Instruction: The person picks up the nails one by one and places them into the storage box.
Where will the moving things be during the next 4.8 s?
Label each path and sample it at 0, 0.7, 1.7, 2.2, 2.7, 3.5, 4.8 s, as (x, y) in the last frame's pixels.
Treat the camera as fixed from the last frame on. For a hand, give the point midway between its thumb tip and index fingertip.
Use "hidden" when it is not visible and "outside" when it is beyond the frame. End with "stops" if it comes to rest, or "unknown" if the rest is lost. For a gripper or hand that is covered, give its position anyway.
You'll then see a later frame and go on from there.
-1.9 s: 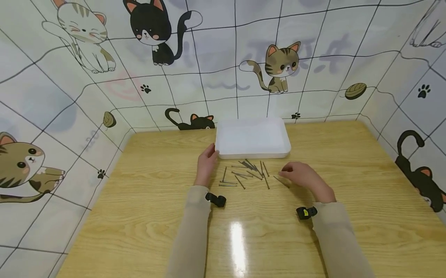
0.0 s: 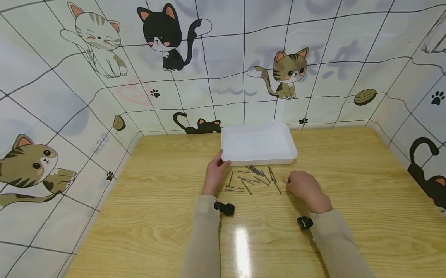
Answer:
thin metal nail: (286, 182) (285, 169) (275, 140) (271, 144) stops
right hand: (293, 188) (287, 171) (278, 141) (273, 144) (276, 150) (275, 150) (284, 147)

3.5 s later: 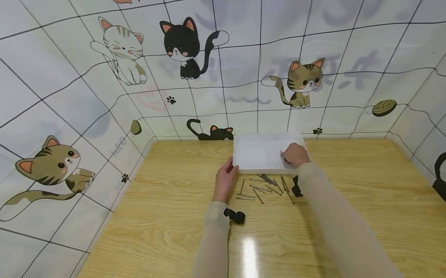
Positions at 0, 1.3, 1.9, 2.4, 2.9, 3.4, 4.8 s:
right hand: (288, 158) (298, 156) (303, 174) (295, 182) (290, 190) (291, 194) (295, 186)

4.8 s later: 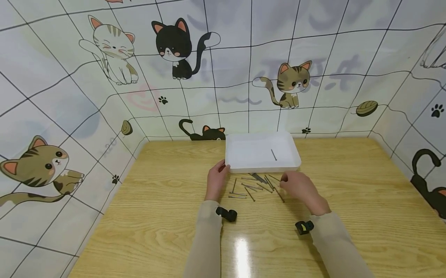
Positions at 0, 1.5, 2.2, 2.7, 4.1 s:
thin metal nail: (275, 178) (272, 153) (264, 147) (266, 148) (267, 152)
right hand: (285, 184) (282, 159) (272, 151) (272, 152) (274, 156)

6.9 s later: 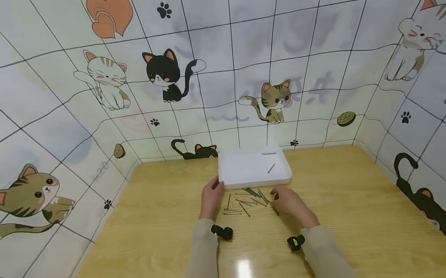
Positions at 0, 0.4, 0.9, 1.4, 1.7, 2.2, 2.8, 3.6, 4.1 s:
thin metal nail: (275, 210) (275, 210) (272, 206) (273, 207) (273, 207) (277, 199) (270, 173) (265, 167) (268, 172)
right hand: (274, 199) (277, 205) (279, 208) (282, 211) (282, 210) (278, 201) (272, 174) (267, 166) (270, 171)

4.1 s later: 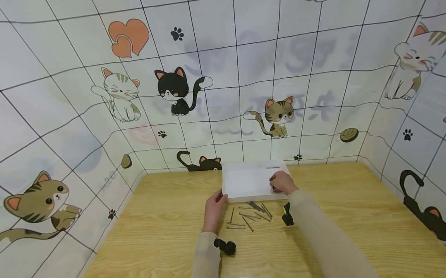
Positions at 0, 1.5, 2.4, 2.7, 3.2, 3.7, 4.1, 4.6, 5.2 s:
right hand: (273, 183) (274, 186) (272, 181) (270, 177) (272, 181) (271, 192) (271, 197) (271, 204) (268, 209)

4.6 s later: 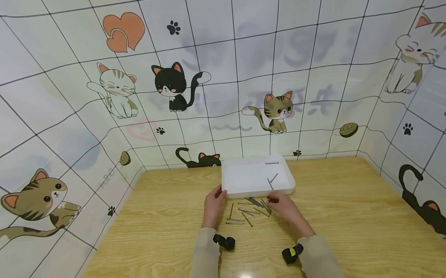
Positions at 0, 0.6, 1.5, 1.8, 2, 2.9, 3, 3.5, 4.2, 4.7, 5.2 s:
thin metal nail: (266, 205) (266, 205) (263, 208) (262, 210) (263, 210) (264, 208) (264, 205) (265, 189) (261, 170) (264, 175) (265, 175)
right hand: (270, 200) (267, 205) (265, 210) (266, 212) (267, 212) (267, 210) (267, 208) (266, 190) (263, 171) (266, 174) (268, 174)

